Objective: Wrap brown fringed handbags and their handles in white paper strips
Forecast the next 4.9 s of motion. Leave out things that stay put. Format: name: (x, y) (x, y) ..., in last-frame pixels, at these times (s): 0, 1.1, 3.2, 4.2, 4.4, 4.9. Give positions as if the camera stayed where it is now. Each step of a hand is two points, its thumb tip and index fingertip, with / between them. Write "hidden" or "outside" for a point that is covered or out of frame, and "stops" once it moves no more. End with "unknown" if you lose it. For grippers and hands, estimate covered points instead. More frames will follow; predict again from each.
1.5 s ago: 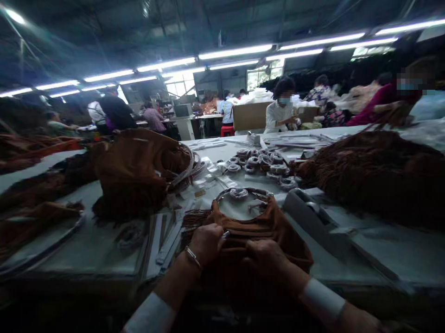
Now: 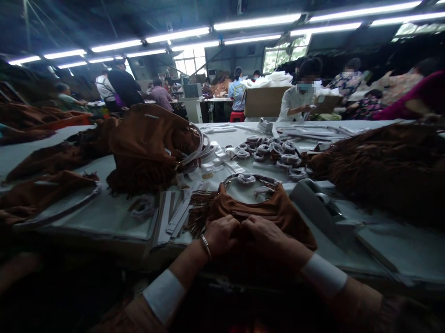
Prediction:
brown fringed handbag: (249, 220) (251, 225) hidden (257, 227) (252, 218) (254, 221)
wide folded white paper strip: hidden hidden hidden (271, 198) (265, 208) (253, 230)
left hand: (237, 243)/(238, 229) (278, 271)/(275, 239) unknown
right hand: (248, 244)/(247, 233) (282, 238)/(282, 238) (285, 181)/(285, 179) (248, 206)/(248, 207) unknown

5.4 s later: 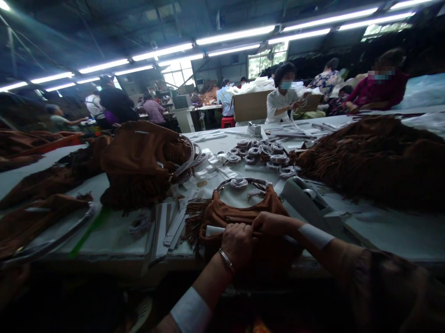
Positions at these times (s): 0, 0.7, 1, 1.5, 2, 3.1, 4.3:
wide folded white paper strip: (245, 232) (246, 236) (247, 237) (250, 237) (252, 235) stops
left hand: (255, 239)/(250, 236) (241, 235)/(233, 235) (228, 233)/(222, 239) (250, 254)/(253, 237) (252, 275)/(253, 238) (250, 265)/(250, 238) (249, 255)/(252, 238)
right hand: (258, 234)/(250, 238) (265, 234)/(270, 237) (264, 233)/(270, 237) (266, 235)/(270, 236) (254, 268)/(251, 237) (249, 259)/(243, 236) (270, 256)/(251, 239)

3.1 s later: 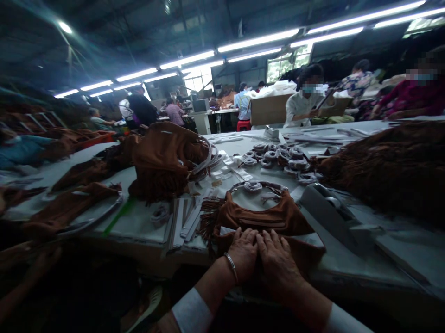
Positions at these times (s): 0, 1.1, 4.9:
left hand: (264, 264)/(264, 238) (264, 255)/(267, 239) unknown
right hand: (263, 259)/(257, 235) (285, 259)/(266, 240) (247, 175)/(248, 176)

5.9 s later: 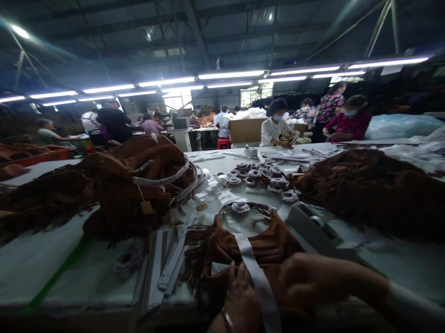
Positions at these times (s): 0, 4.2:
brown fringed handbag: (250, 259) (269, 261)
long white paper strip: (256, 273) (259, 295)
left hand: (254, 289)/(261, 270) (263, 281)/(269, 255)
right hand: (297, 298)/(303, 302) (282, 283)/(274, 290)

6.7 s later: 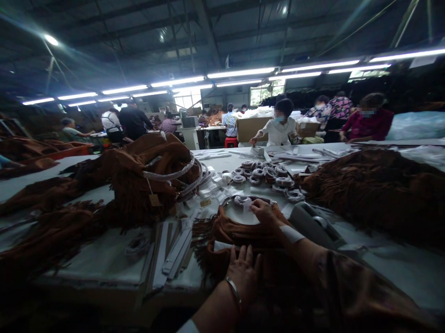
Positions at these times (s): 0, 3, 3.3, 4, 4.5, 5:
brown fringed handbag: (249, 242) (263, 250) (260, 251) stops
long white paper strip: (246, 205) (258, 249) (256, 251) (256, 254) stops
left hand: (263, 275)/(261, 256) (253, 283)/(262, 276) (257, 281)/(264, 275) (256, 284)/(264, 272) (252, 290)/(261, 266) (255, 286)/(260, 284)
right hand: (247, 204)/(250, 208) outside outside/(267, 332) (274, 299)/(269, 292) (260, 294)/(263, 299) (260, 303)/(261, 304)

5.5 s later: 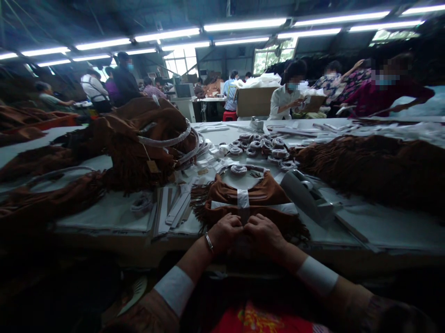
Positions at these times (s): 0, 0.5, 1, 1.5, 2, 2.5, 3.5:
left hand: (242, 234)/(245, 234) (244, 234)/(241, 234) (243, 233)/(240, 235) (242, 233)/(239, 235) (240, 225)/(242, 228) (250, 235)/(252, 228) (243, 229)/(250, 221)
right hand: (246, 233)/(248, 234) (249, 239)/(246, 234) (247, 246)/(248, 250) (246, 236)/(248, 240) (245, 217)/(247, 220) (248, 212)/(250, 213) (325, 192)/(328, 200)

